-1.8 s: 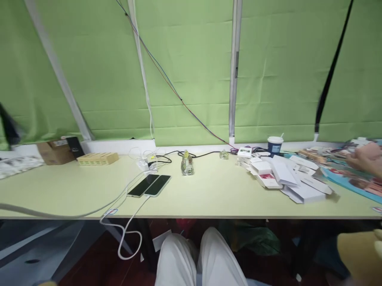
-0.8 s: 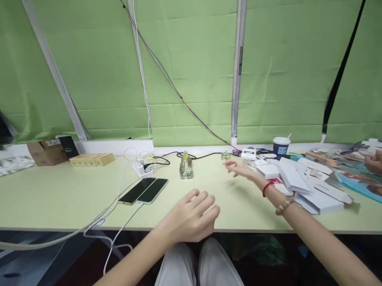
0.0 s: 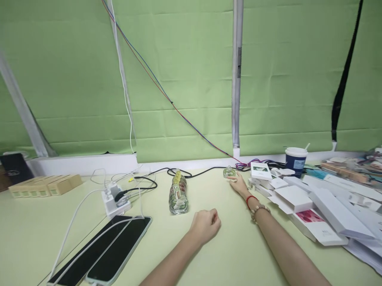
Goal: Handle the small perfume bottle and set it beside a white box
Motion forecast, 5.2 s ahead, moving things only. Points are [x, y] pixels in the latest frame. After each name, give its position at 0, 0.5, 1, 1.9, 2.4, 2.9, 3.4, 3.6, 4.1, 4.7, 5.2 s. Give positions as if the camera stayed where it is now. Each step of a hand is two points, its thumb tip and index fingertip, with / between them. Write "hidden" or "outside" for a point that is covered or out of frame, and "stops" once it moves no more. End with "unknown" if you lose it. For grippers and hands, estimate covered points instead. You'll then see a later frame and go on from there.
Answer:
small round glass perfume bottle: [230, 173] [232, 177] [223, 194] [223, 196] [223, 196] [221, 194] [216, 207] [220, 208] [225, 212] stops
left hand: [215, 218]/[215, 223] [216, 219]/[215, 222] [211, 213]/[208, 198] [216, 217]/[221, 208] [217, 218]/[221, 208] [210, 208]/[206, 193] [219, 209]/[215, 197] [219, 210]/[218, 199] [222, 212]/[222, 201] stops
right hand: [232, 182]/[229, 177] [230, 183]/[229, 179] [232, 193]/[232, 202] [242, 196]/[238, 195] [234, 193]/[232, 194] [222, 199]/[220, 203] [224, 194]/[221, 205] [226, 192]/[221, 199] [224, 200]/[218, 193] [229, 192]/[222, 193] [224, 197]/[220, 198]

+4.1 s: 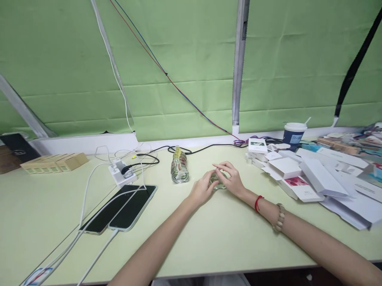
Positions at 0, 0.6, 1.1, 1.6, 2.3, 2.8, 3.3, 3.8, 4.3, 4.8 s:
right hand: [218, 170]/[213, 165] [224, 164]/[217, 165] [218, 168]/[215, 169] [223, 165]/[219, 163] [233, 167]/[228, 164] [223, 161]/[221, 158] [220, 167]/[217, 160] stops

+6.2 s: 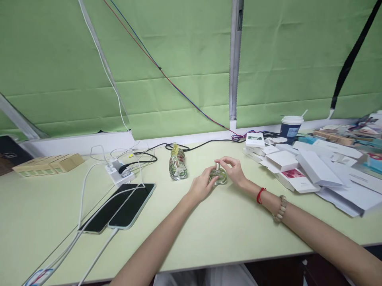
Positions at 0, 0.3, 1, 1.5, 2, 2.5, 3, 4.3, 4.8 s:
small round glass perfume bottle: [218, 176] [219, 178] [214, 176] [212, 177] [191, 179] hidden hidden [172, 174] [172, 174]
silver perfume cap: [218, 166] [217, 166] [212, 165] hidden hidden hidden hidden [169, 164] [169, 164]
white box with green picture: [255, 140] [255, 140] [255, 140] [255, 140] [255, 140] [255, 140] [255, 140] [213, 159] [212, 162]
left hand: [216, 177]/[215, 168] [216, 177]/[216, 169] [213, 175]/[210, 171] [213, 176]/[213, 167] [197, 169]/[191, 175] [183, 165]/[180, 158] [181, 162]/[179, 155] [210, 179]/[210, 165] [209, 179]/[209, 165]
right hand: [219, 160]/[216, 164] [215, 163]/[215, 164] [215, 167]/[213, 159] [220, 163]/[217, 161] [220, 165]/[217, 164] [218, 167]/[215, 168] [218, 178]/[213, 178] [215, 178]/[212, 178] [237, 167]/[244, 163]

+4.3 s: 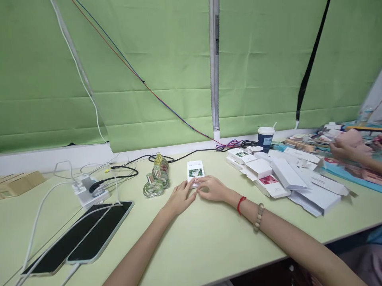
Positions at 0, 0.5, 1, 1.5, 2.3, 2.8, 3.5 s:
white box with green picture: [196, 172] [195, 175] [195, 176] [185, 175] [182, 174] stops
left hand: [194, 193]/[194, 177] [194, 193]/[194, 178] [194, 197]/[196, 192] [191, 194]/[191, 189] [188, 194]/[187, 184] [177, 213]/[179, 207] [95, 252]/[100, 251]
right hand: [199, 191]/[197, 192] [222, 178]/[228, 173] [222, 180]/[229, 179] [221, 179]/[232, 175] [215, 182]/[217, 174] unknown

